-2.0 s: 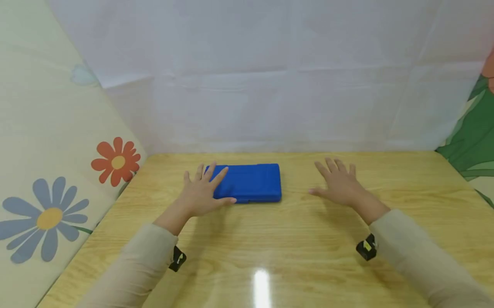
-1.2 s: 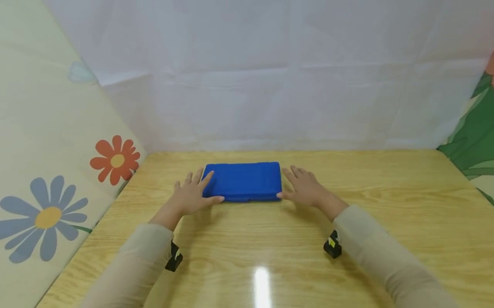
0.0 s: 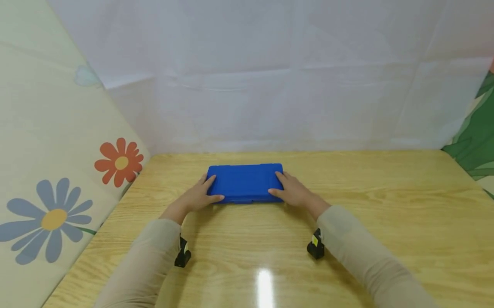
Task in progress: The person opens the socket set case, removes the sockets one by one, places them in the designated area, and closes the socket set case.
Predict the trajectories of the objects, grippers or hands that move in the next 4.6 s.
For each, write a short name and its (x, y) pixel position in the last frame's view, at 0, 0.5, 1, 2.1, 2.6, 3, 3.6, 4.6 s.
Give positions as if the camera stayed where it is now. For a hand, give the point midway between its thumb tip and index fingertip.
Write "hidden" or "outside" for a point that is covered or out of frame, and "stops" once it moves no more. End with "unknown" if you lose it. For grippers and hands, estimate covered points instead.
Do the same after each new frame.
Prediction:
blue plastic socket set case: (245, 183) (244, 183) (245, 183) (265, 185) (276, 189) (284, 192) (296, 197) (296, 197)

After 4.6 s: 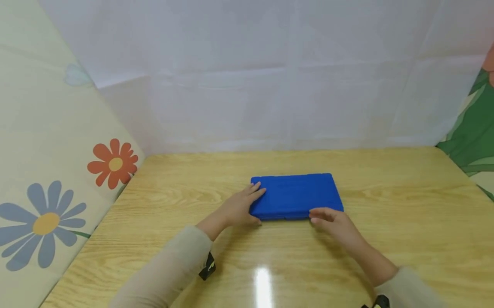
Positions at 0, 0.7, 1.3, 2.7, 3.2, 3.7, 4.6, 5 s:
blue plastic socket set case: (295, 196) (296, 196) (295, 195) (294, 192) (292, 197) (292, 199) (292, 202) (289, 205)
right hand: (294, 213) (291, 217) (288, 217) (283, 210) (285, 218) (286, 221) (313, 210) (309, 211)

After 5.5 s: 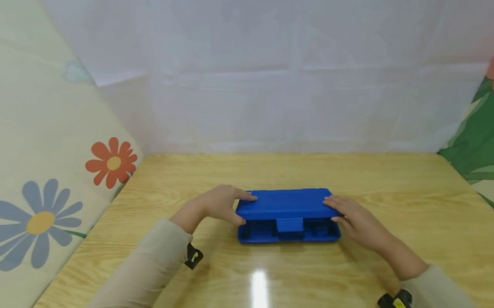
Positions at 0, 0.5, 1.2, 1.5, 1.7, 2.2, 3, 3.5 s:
blue plastic socket set case: (288, 214) (288, 215) (286, 218) (286, 217) (286, 219) (286, 224) (283, 219) (281, 220)
left hand: (236, 210) (231, 204) (223, 220) (231, 235) (233, 237) (233, 244) (231, 244) (233, 235)
right hand: (310, 208) (311, 198) (310, 188) (310, 185) (310, 184) (311, 177) (309, 165) (302, 169)

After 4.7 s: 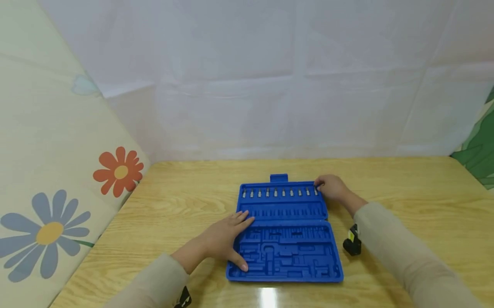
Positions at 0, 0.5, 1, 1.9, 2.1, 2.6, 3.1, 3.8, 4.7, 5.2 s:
small silver bit socket: (316, 192) (316, 192) (315, 191) (316, 191) (315, 191) (321, 187) (341, 194) (343, 199) stops
right hand: (300, 186) (300, 186) (297, 187) (298, 186) (298, 186) (305, 179) (323, 186) (324, 193) stops

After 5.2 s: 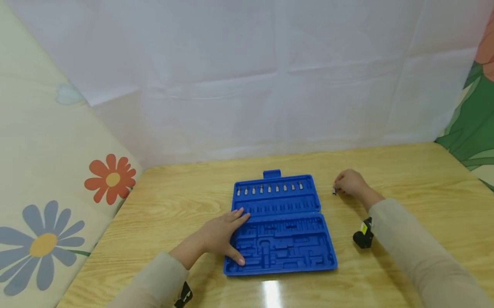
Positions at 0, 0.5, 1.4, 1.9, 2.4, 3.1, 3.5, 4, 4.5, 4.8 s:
small silver bit socket: (301, 186) (301, 186) (301, 186) (301, 186) (301, 187) (301, 186) (301, 185) (303, 181) (323, 182) (335, 183)
right hand: (318, 184) (317, 180) (288, 177) (281, 182) (281, 183) (283, 181) (283, 178) (287, 174) (305, 173) (317, 175)

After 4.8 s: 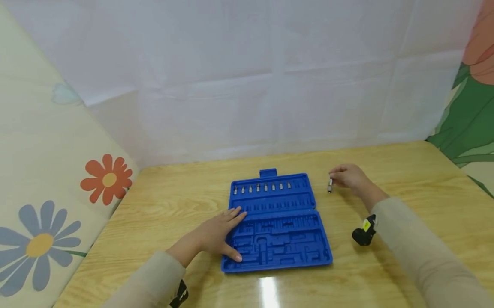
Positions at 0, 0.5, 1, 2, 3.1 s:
right hand: (312, 174) (318, 180) (317, 182) (318, 182) (288, 175)

